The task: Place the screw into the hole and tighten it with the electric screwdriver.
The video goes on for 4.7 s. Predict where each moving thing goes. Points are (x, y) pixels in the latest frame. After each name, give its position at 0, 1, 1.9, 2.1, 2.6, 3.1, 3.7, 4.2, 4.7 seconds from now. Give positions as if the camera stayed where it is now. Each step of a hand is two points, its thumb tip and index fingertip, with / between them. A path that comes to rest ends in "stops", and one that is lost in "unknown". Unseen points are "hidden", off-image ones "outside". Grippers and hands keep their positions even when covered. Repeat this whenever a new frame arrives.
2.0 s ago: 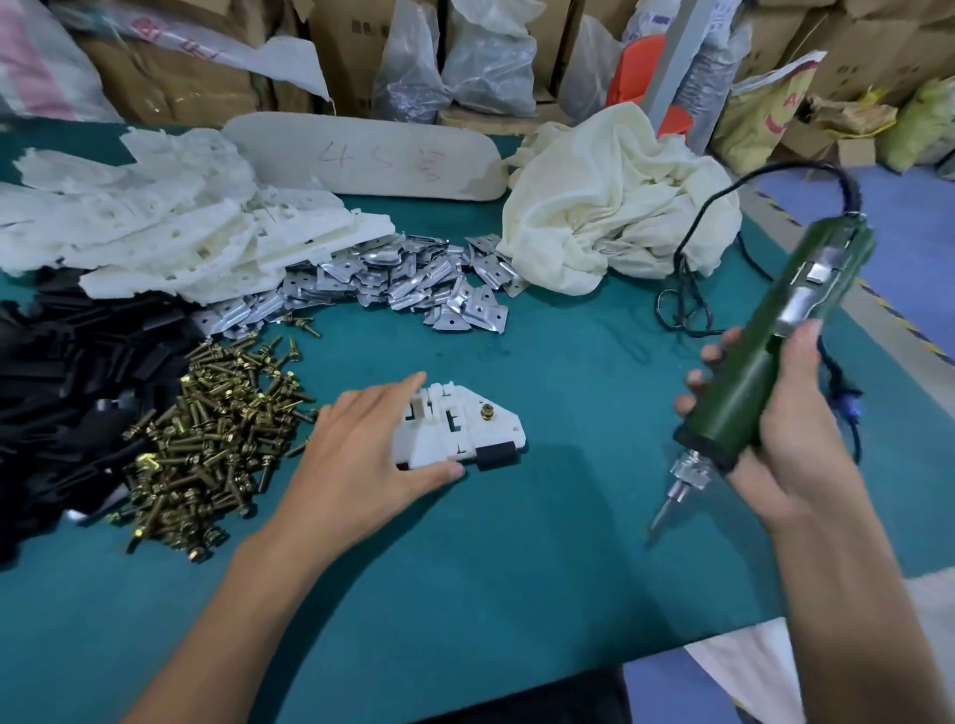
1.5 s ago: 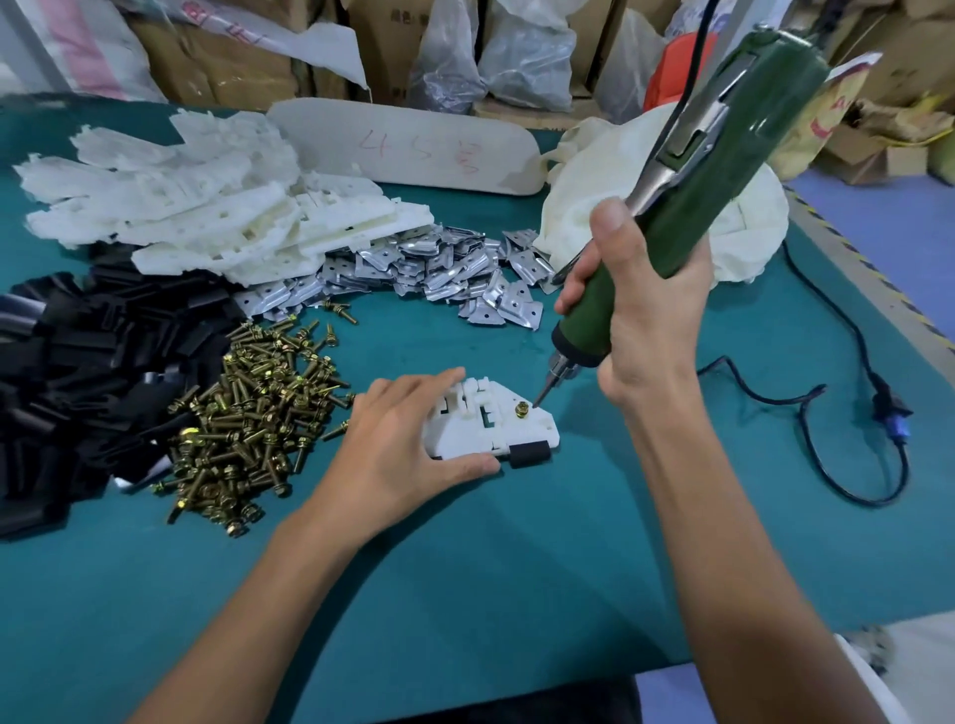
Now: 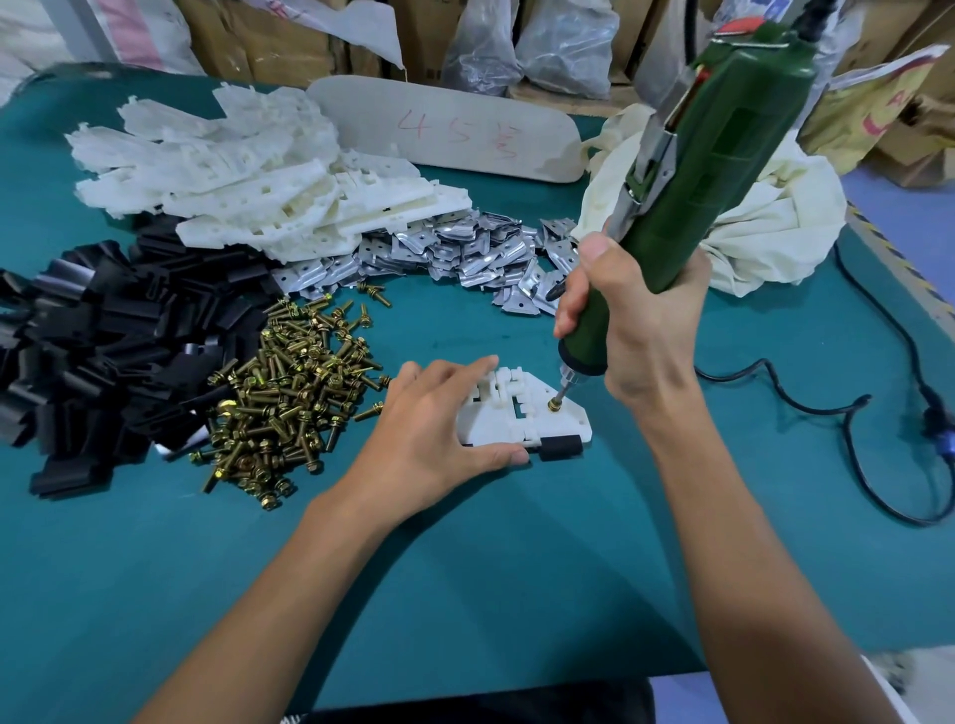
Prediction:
green electric screwdriver: (689, 202) (696, 206) (830, 202) (836, 201) (736, 194) (729, 204) (690, 199) stops
white plastic board with screws and black clips: (507, 411) (507, 408) (504, 490) (483, 427) (494, 400) stops
left hand: (530, 452)/(495, 352) (527, 447)/(490, 347) (442, 470)/(570, 438) (494, 475)/(498, 374) (552, 428)/(503, 376) (546, 424)/(500, 378) (544, 422)/(498, 378) (545, 418)/(498, 375) (535, 424)/(494, 375)
right hand: (579, 232)/(590, 276) (589, 220)/(602, 254) (725, 197)/(721, 243) (712, 211)/(709, 251) (615, 201)/(624, 238) (613, 215)/(624, 253) (578, 228)/(586, 258) (574, 212)/(598, 247) (576, 216)/(598, 248)

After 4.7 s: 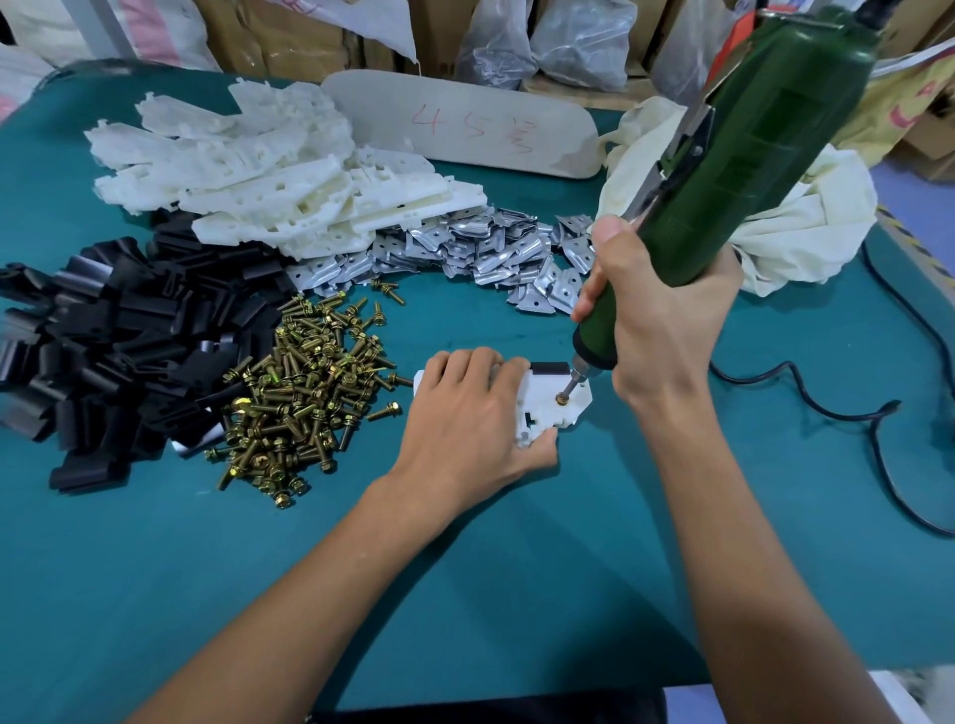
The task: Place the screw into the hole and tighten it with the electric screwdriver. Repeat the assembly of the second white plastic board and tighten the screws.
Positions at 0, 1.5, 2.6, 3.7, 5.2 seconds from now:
green electric screwdriver: (716, 194) (712, 406) (712, 436) stops
white plastic board with screws and black clips: (507, 399) (514, 375) outside outside outside
left hand: (550, 426)/(509, 375) (550, 393)/(519, 332) (522, 387)/(541, 384) (532, 404)/(538, 389) (388, 152)/(393, 148)
right hand: (598, 214)/(619, 247) (649, 413)/(674, 350) outside (757, 274)/(741, 254) (532, 354)/(523, 348)

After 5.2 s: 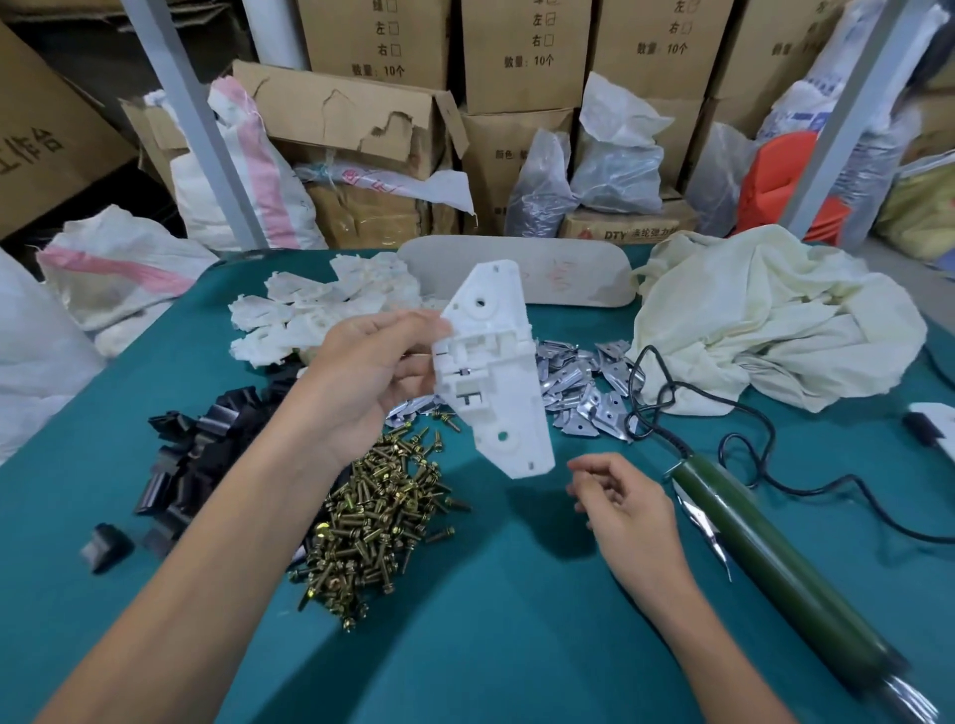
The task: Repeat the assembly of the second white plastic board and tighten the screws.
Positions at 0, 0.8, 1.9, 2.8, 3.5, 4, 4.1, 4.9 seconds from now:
white plastic board: (492, 370) (549, 564) (549, 587) stops
black plastic clip: hidden hidden hidden hidden (544, 480) (518, 555) (522, 548) (586, 469)
left hand: (446, 330)/(449, 327) (501, 596)/(505, 605) (282, 412)/(260, 407) (261, 410)/(267, 395) (528, 478)/(533, 458) (321, 434)/(314, 420) (317, 437)/(311, 420) (305, 449)/(308, 411)
right hand: (578, 479)/(568, 474) (559, 496)/(562, 463) (568, 492)/(568, 472) (572, 489)/(568, 473) (560, 501)/(551, 469) (524, 532)/(526, 514) (503, 568)/(508, 531) (572, 481)/(583, 447)

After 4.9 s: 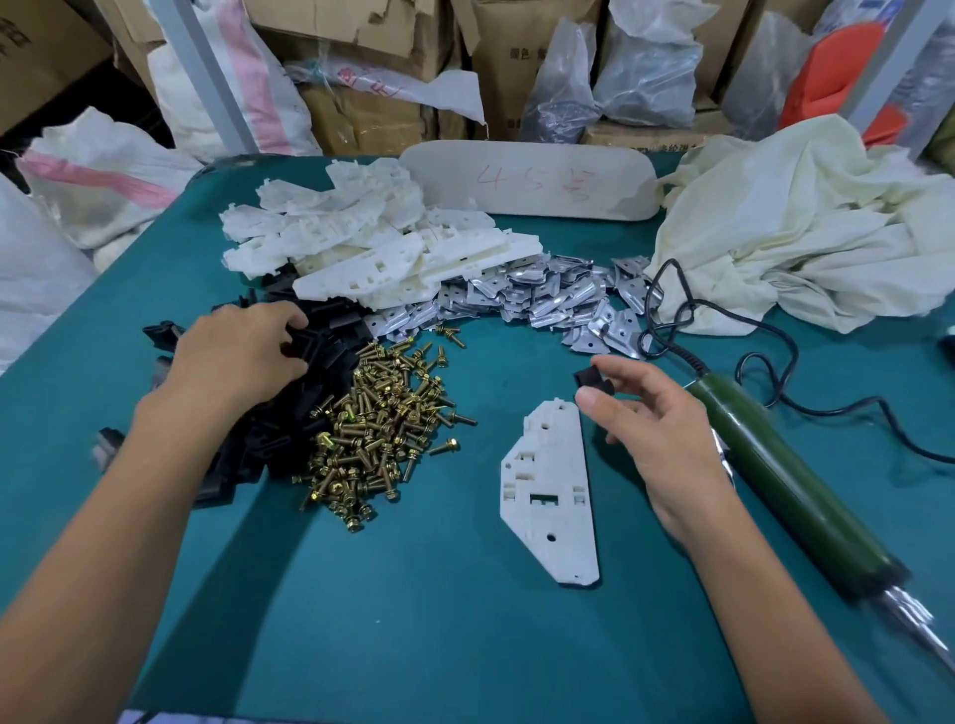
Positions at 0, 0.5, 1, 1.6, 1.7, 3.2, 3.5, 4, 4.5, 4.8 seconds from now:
white plastic board: (549, 493) (549, 493) (561, 507) (551, 470) (552, 471) (544, 465) (547, 444) (544, 442) stops
black plastic clip: (594, 382) (613, 379) (612, 386) (584, 412) (583, 413) (558, 401) (549, 380) (541, 379) stops
black plastic clip: hidden (471, 373) (493, 368) (493, 368) (493, 368) (518, 328) (629, 456) (602, 485) (564, 512) (560, 501)
left hand: (302, 360)/(304, 321) (467, 353)/(483, 336) (594, 453)/(532, 428) (576, 417)/(537, 384) (588, 432)/(541, 384) (578, 420)/(535, 383) (568, 392)/(526, 368) (560, 391)/(517, 373) stops
right hand: (578, 393)/(592, 360) (597, 403)/(606, 357) (611, 394)/(605, 363) (589, 411)/(566, 385) (589, 409)/(569, 384) (523, 321)/(527, 318) (631, 435)/(610, 436) (599, 461)/(596, 455) (549, 489)/(557, 471) (576, 474)/(579, 463)

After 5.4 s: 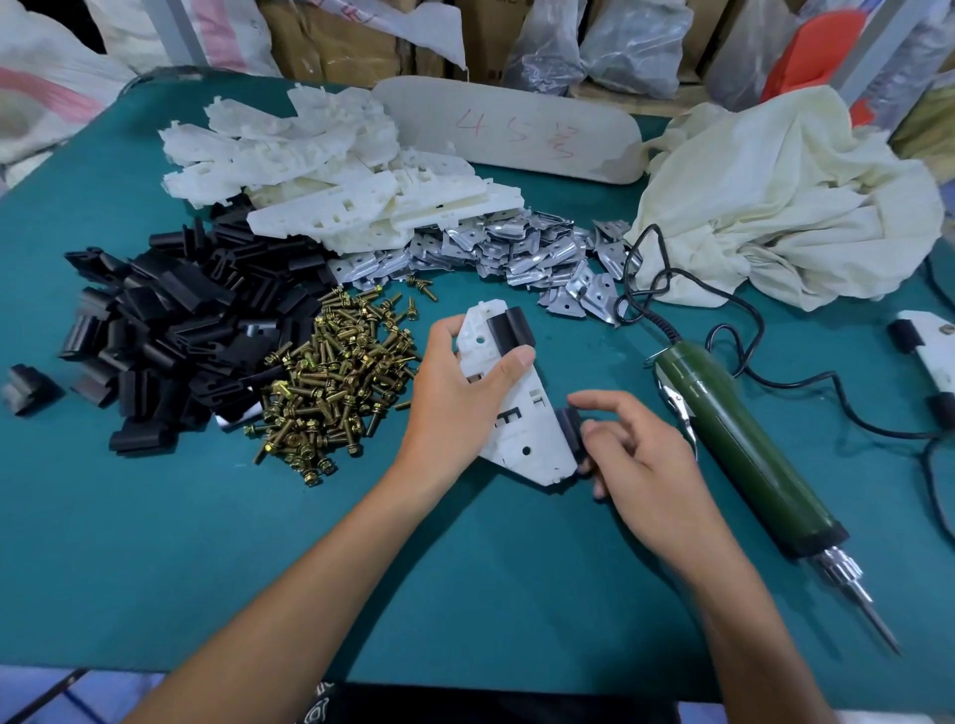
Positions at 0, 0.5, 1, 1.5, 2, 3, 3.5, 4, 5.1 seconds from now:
white plastic board: (513, 396) (510, 399) (526, 425) (534, 447) (534, 447) (534, 447) (534, 447) (534, 447) (546, 415)
black plastic clip: (510, 331) (513, 335) (544, 364) (564, 390) (564, 390) (564, 390) (564, 390) (564, 390) (593, 353)
black plastic clip: (571, 431) (548, 444) (560, 479) (568, 493) (568, 493) (568, 493) (568, 493) (568, 493) (563, 474)
silver metal bracket: hidden hidden hidden hidden hidden (507, 353) (497, 336) (549, 376) (567, 347)
left hand: (531, 347)/(490, 326) (531, 352)/(488, 330) (560, 383)/(513, 329) (540, 338)/(539, 342) (565, 263)/(554, 286) (461, 317)/(535, 312) (487, 349)/(479, 323) (541, 395)/(538, 353) (549, 356)/(560, 377)
right hand: (590, 426)/(566, 407) (547, 448)/(554, 419) (557, 434)/(569, 453) (592, 340)/(587, 347) (603, 336)/(597, 340) (604, 336)/(595, 339) (596, 352)/(588, 363) (596, 363)/(582, 373) (581, 360)/(600, 343)

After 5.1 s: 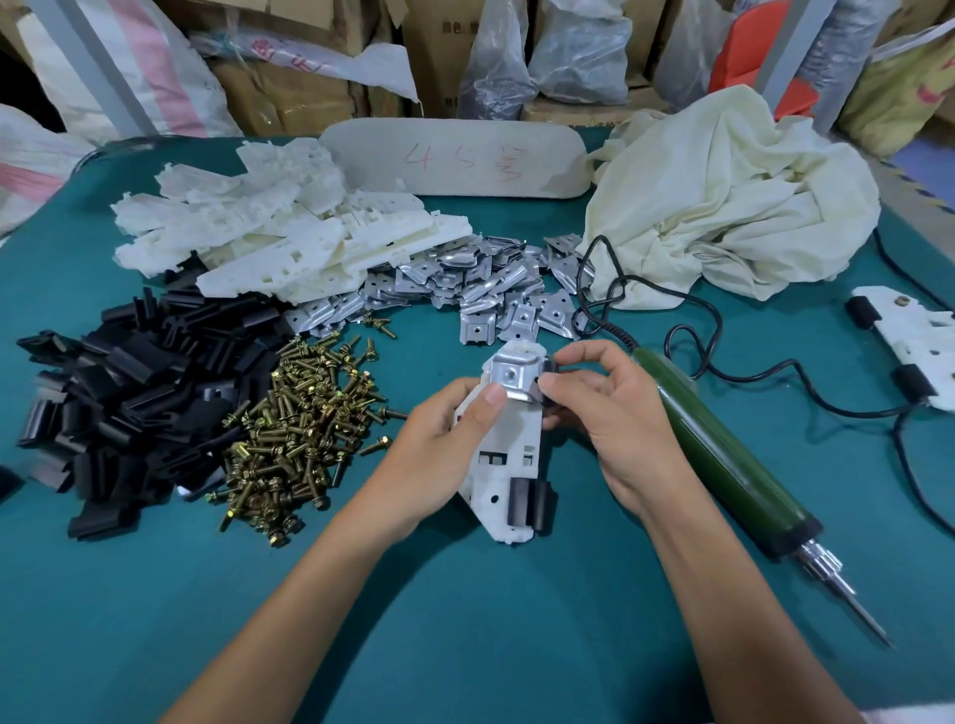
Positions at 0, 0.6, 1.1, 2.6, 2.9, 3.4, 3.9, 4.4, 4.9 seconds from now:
white plastic board: (504, 445) (489, 450) (504, 457) (501, 467) (501, 467) (501, 467) (501, 467) (492, 421) (484, 378)
black plastic clip: (548, 375) (540, 379) (541, 385) (535, 404) (535, 404) (535, 404) (535, 404) (532, 360) (530, 317)
black plastic clip: (528, 503) (512, 507) (540, 509) (539, 506) (539, 506) (539, 506) (547, 511) (536, 471) (530, 430)
silver metal bracket: (516, 375) (507, 380) (508, 389) (503, 398) (503, 398) (503, 398) (503, 398) (500, 354) (498, 312)
silver metal bracket: (518, 321) (518, 321) (518, 321) (465, 362) (448, 401) (510, 503) (510, 503) (508, 461) (509, 428)
left hand: (499, 386)/(518, 403) (490, 386)/(496, 414) (478, 377)/(491, 424) (469, 386)/(465, 337) (447, 425)/(444, 351) (511, 530)/(521, 434) (512, 532)/(520, 434) (506, 496)/(487, 423) (500, 458)/(481, 395)
right hand: (538, 382)/(555, 363) (531, 385)/(541, 360) (533, 381)/(539, 368) (542, 383)/(538, 378) (583, 442)/(565, 445) (568, 481)/(548, 486) (549, 491)/(542, 488) (531, 461)/(541, 434) (534, 429)/(537, 402)

